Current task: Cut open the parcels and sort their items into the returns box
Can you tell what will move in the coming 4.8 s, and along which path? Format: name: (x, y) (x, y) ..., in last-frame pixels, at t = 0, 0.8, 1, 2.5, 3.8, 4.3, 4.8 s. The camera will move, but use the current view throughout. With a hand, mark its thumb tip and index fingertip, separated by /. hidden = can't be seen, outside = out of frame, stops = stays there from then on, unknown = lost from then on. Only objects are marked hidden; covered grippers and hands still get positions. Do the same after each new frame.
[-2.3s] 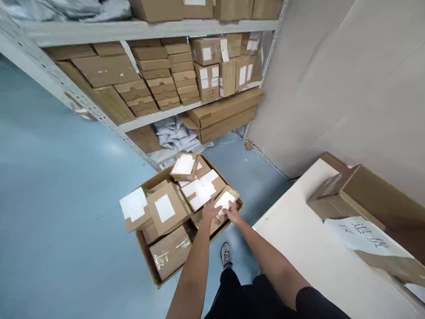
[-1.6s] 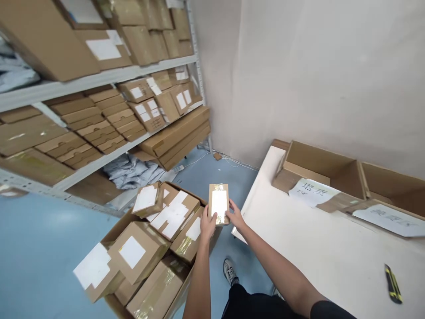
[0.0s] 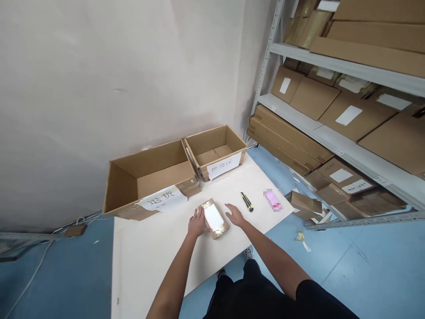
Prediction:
small taped cardboard parcel: (214, 218) (223, 219) (222, 220) (220, 222) stops
black and yellow utility knife: (247, 202) (240, 202) (222, 208) (220, 217) (236, 209) (241, 214) (244, 217)
left hand: (211, 231)/(205, 209) (226, 232)/(211, 215) (226, 232)/(211, 215) (225, 233)/(212, 215) (228, 230)/(215, 230) (229, 231)/(227, 221) (229, 231)/(226, 221)
right hand: (227, 213)/(225, 206) (240, 207)/(239, 200) (225, 214)/(221, 203) (224, 221)/(215, 213) (232, 217)/(236, 205) (239, 210)/(238, 214) (240, 214)/(243, 219)

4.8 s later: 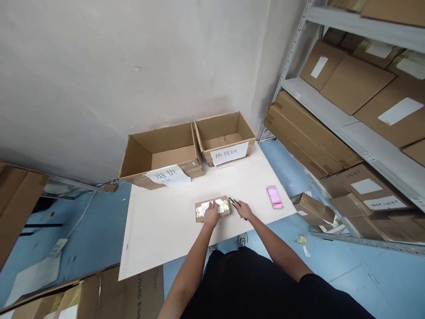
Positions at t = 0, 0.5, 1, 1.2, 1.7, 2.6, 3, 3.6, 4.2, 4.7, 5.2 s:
small taped cardboard parcel: (212, 208) (213, 208) (211, 207) (215, 207) (215, 205) (211, 204) (211, 203) (218, 205) (210, 206) (200, 210) (194, 209)
black and yellow utility knife: (236, 206) (236, 210) (229, 202) (224, 188) (232, 200) (232, 202) (239, 209) (230, 190) (222, 202) (214, 208) (201, 209)
left hand: (220, 216)/(219, 206) (220, 216)/(220, 206) (210, 208)/(205, 199) (207, 213)/(205, 207) (216, 218)/(221, 199) (219, 209)/(212, 199) (219, 207)/(212, 198) (221, 209)/(216, 199) (204, 215)/(207, 204) (195, 222)/(196, 209) (187, 219)/(184, 206)
right hand: (234, 203)/(235, 208) (235, 210)/(238, 214) (220, 207)/(228, 205) (218, 193)/(225, 191) (224, 209)/(232, 202) (229, 198)/(232, 205) (235, 204)/(237, 211) (226, 186)/(227, 189) (222, 195)/(220, 199) (213, 200)/(213, 206) (198, 203)/(198, 205)

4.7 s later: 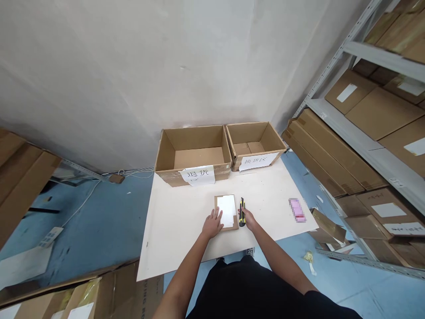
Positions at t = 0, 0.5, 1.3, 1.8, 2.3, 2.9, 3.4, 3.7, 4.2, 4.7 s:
small taped cardboard parcel: (226, 213) (222, 211) (226, 209) (227, 208) (229, 208) (237, 209) (238, 207) (239, 208) (239, 208) (243, 207)
black and yellow utility knife: (242, 213) (233, 212) (226, 199) (228, 203) (242, 220) (250, 198) (260, 213) (260, 215) (264, 224) (251, 188)
left hand: (222, 224)/(223, 211) (213, 220)/(210, 207) (228, 217)/(223, 200) (227, 216)/(223, 200) (227, 215)/(222, 199) (244, 214)/(230, 209) (245, 215)/(241, 203) (246, 215)/(240, 203) (247, 213)/(239, 200) (238, 215)/(235, 205)
right hand: (241, 204)/(239, 210) (230, 206)/(228, 207) (225, 201)/(224, 198) (229, 214)/(229, 204) (244, 229)/(243, 224) (247, 204)/(251, 200) (259, 206)/(260, 211) (258, 208)/(260, 213) (262, 215)/(262, 220) (247, 193)/(253, 191)

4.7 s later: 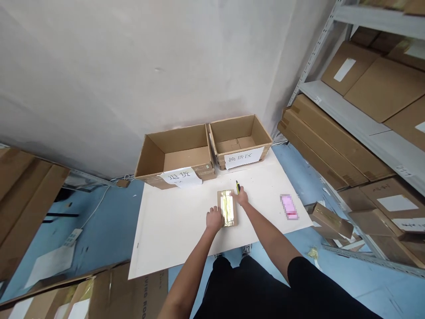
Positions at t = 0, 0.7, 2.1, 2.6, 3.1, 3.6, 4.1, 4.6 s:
small taped cardboard parcel: (227, 208) (227, 211) (223, 210) (208, 217) (210, 218) (208, 219) (207, 220) (208, 216)
black and yellow utility knife: (238, 188) hidden (257, 211) stops
left hand: (222, 217)/(220, 206) (235, 220)/(228, 205) (219, 214)/(212, 204) (204, 218)/(196, 218) (199, 217)/(201, 221) (196, 222)/(199, 210) (200, 231)/(202, 235) (202, 238)/(203, 238)

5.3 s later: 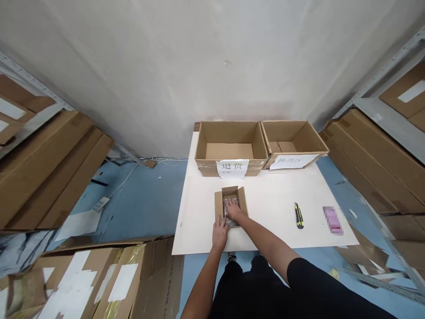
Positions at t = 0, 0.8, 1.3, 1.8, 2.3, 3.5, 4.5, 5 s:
small taped cardboard parcel: (230, 206) (233, 206) (232, 206) (213, 207) stops
small pink illustrated box: (230, 211) (232, 212) (230, 214) (248, 208) (251, 201) (247, 205) (265, 193) (280, 182)
translucent white wrapping sheet: (230, 211) (232, 212) (230, 214) (248, 209) (250, 203) (255, 210) stops
left hand: (226, 228)/(229, 228) (229, 228)/(232, 228) (228, 226)/(231, 225) (205, 226)/(208, 226) (242, 221)/(248, 213) (241, 216)/(243, 210) (265, 197)/(259, 187) (291, 190)/(282, 181)
right hand: (227, 217)/(224, 200) (228, 218)/(225, 202) (232, 211)/(226, 206) (253, 203)/(248, 193) (245, 206)/(249, 201) (254, 222)/(248, 208) (282, 199)/(278, 188) (305, 194)/(300, 181)

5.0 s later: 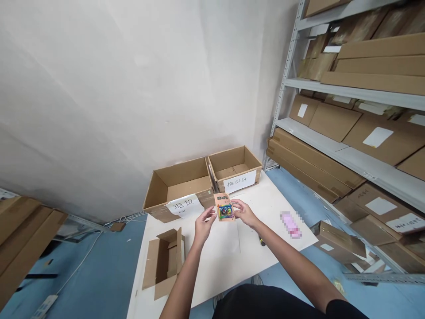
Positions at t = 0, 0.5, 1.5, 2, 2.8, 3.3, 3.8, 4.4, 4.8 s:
small pink illustrated box: (224, 207) (218, 205) (214, 203) (211, 202) (207, 188) (207, 191) (207, 191) (207, 191) hidden
translucent white wrapping sheet: (226, 239) (226, 239) (226, 239) (226, 239) (226, 239) (226, 239) (223, 239) (215, 238) (168, 256)
left hand: (218, 214)/(215, 207) (214, 214)/(213, 204) (222, 210)/(217, 202) (196, 206)/(197, 199) (187, 190)/(187, 185) (194, 211)/(194, 207) (216, 245)/(210, 239) (205, 252)/(205, 241) (168, 293)/(171, 280)
right hand: (230, 214)/(229, 202) (229, 210)/(227, 198) (227, 213)/(221, 203) (212, 201)/(212, 194) (201, 187)/(204, 180) (215, 205)/(215, 199) (234, 243)/(232, 233) unknown

